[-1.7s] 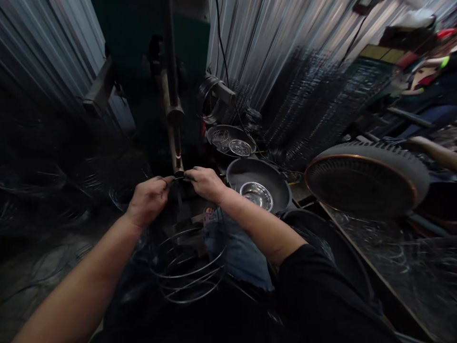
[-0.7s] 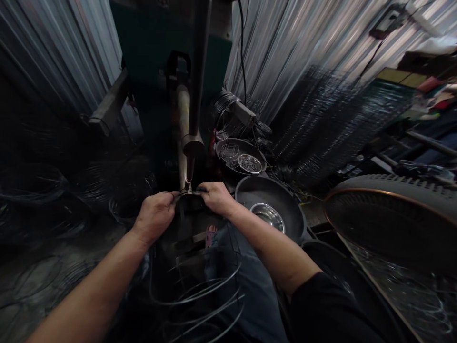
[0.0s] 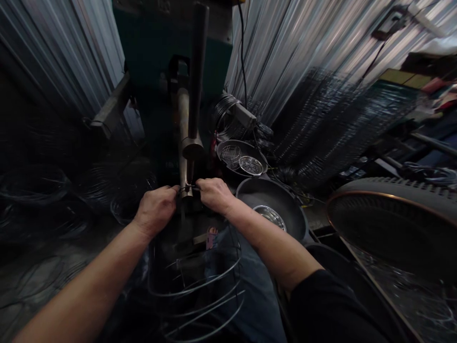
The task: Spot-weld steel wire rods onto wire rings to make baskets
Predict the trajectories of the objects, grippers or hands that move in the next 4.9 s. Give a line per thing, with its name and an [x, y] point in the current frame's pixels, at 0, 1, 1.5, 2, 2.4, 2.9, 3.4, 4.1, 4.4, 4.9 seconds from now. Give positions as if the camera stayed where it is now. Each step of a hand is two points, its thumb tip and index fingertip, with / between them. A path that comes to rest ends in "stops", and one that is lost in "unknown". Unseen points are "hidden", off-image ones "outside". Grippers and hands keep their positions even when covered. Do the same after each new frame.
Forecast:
round wire basket frame: [196, 267] [196, 259] [198, 259] [199, 258] [199, 259] [183, 272] [188, 296] [199, 292] [199, 297] [201, 299]
left hand: [175, 194]/[180, 192] [175, 193]/[180, 194] [174, 193]/[181, 193] [175, 192]/[182, 191] [177, 193]/[182, 192] [176, 210]/[182, 202] [175, 243]/[184, 227] [181, 250]/[190, 233] [180, 251]/[187, 237] [177, 252]/[187, 240]
right hand: [199, 190]/[196, 190] [202, 188]/[197, 187] [203, 188]/[196, 188] [203, 188]/[196, 188] [201, 188]/[197, 189] [202, 208]/[197, 205] [222, 245]/[210, 235] [213, 252]/[215, 242] [217, 250]/[214, 234] [215, 244]/[208, 240]

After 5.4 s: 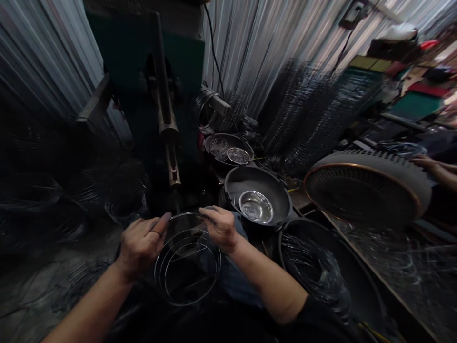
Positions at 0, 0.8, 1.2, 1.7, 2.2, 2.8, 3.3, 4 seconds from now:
round wire basket frame: [188, 258] [184, 244] [182, 235] [181, 235] [180, 234] [180, 228] [180, 231] [178, 234]
left hand: [166, 225]/[173, 213] [166, 188]/[167, 191] [165, 177]/[168, 178] stops
right hand: [201, 216]/[192, 213] [189, 183]/[187, 182] [189, 174]/[184, 173] stops

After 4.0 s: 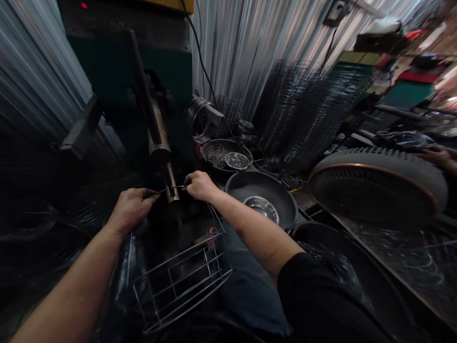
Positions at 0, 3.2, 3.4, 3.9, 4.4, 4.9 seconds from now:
round wire basket frame: [180, 259] [179, 233] [172, 244] [155, 251] [163, 242] [161, 233]
short steel wire rod: hidden hidden [260, 227] [254, 236] [207, 228] [181, 220]
left hand: [160, 195]/[161, 195] [157, 246]/[156, 250] [153, 251]/[149, 260] [135, 261]/[131, 262] [146, 251]/[139, 246] [144, 242]/[134, 235]
right hand: [185, 188]/[183, 189] [263, 224]/[262, 227] [256, 229]/[255, 226] [234, 230]/[234, 228] [212, 228]/[213, 230] [182, 223]/[185, 224]

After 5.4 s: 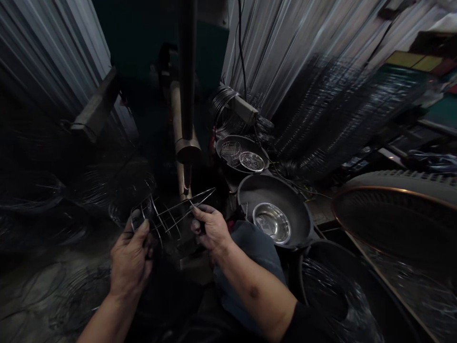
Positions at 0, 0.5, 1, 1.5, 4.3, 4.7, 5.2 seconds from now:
round wire basket frame: [171, 217] [169, 211] [166, 212] [164, 214] [179, 252] [170, 256] [172, 263]
short steel wire rod: [191, 204] [188, 194] [189, 198] [182, 199] hidden hidden hidden
short steel wire rod: hidden hidden hidden hidden [281, 250] [204, 235] [196, 246]
left hand: [151, 220]/[142, 212] [153, 205]/[146, 212] [154, 206]/[145, 218] [148, 202]/[142, 215] [151, 261]/[150, 257] [143, 270]/[136, 258] [144, 278]/[139, 266]
right hand: [191, 208]/[195, 208] [188, 194]/[193, 196] [188, 193]/[194, 195] [173, 202]/[179, 203] [285, 252]/[289, 256] [207, 235]/[210, 236] [201, 246]/[203, 243]

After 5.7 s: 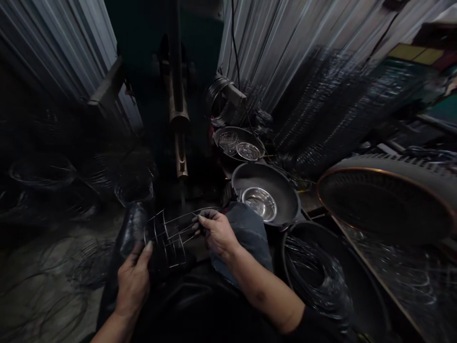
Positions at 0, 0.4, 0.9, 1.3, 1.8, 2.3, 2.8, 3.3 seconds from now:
round wire basket frame: [173, 238] [174, 244] [177, 227] [174, 211] [170, 195] [163, 183] [160, 186] [156, 187]
short steel wire rod: [191, 220] [185, 231] [230, 222] [193, 198] [187, 182] [183, 165] [181, 165] hidden
left hand: [152, 241]/[145, 236] [176, 238]/[180, 224] [182, 223]/[181, 213] [179, 210]/[179, 201] [177, 194]/[177, 185] [174, 175]/[174, 174] [175, 174]/[173, 175] [171, 169]/[169, 170]
right hand: [197, 216]/[200, 217] [190, 235]/[190, 233] [227, 215]/[231, 218] [194, 199]/[194, 203] [188, 182]/[189, 187] [183, 164]/[185, 170] [182, 164]/[184, 168] [161, 204]/[157, 201]

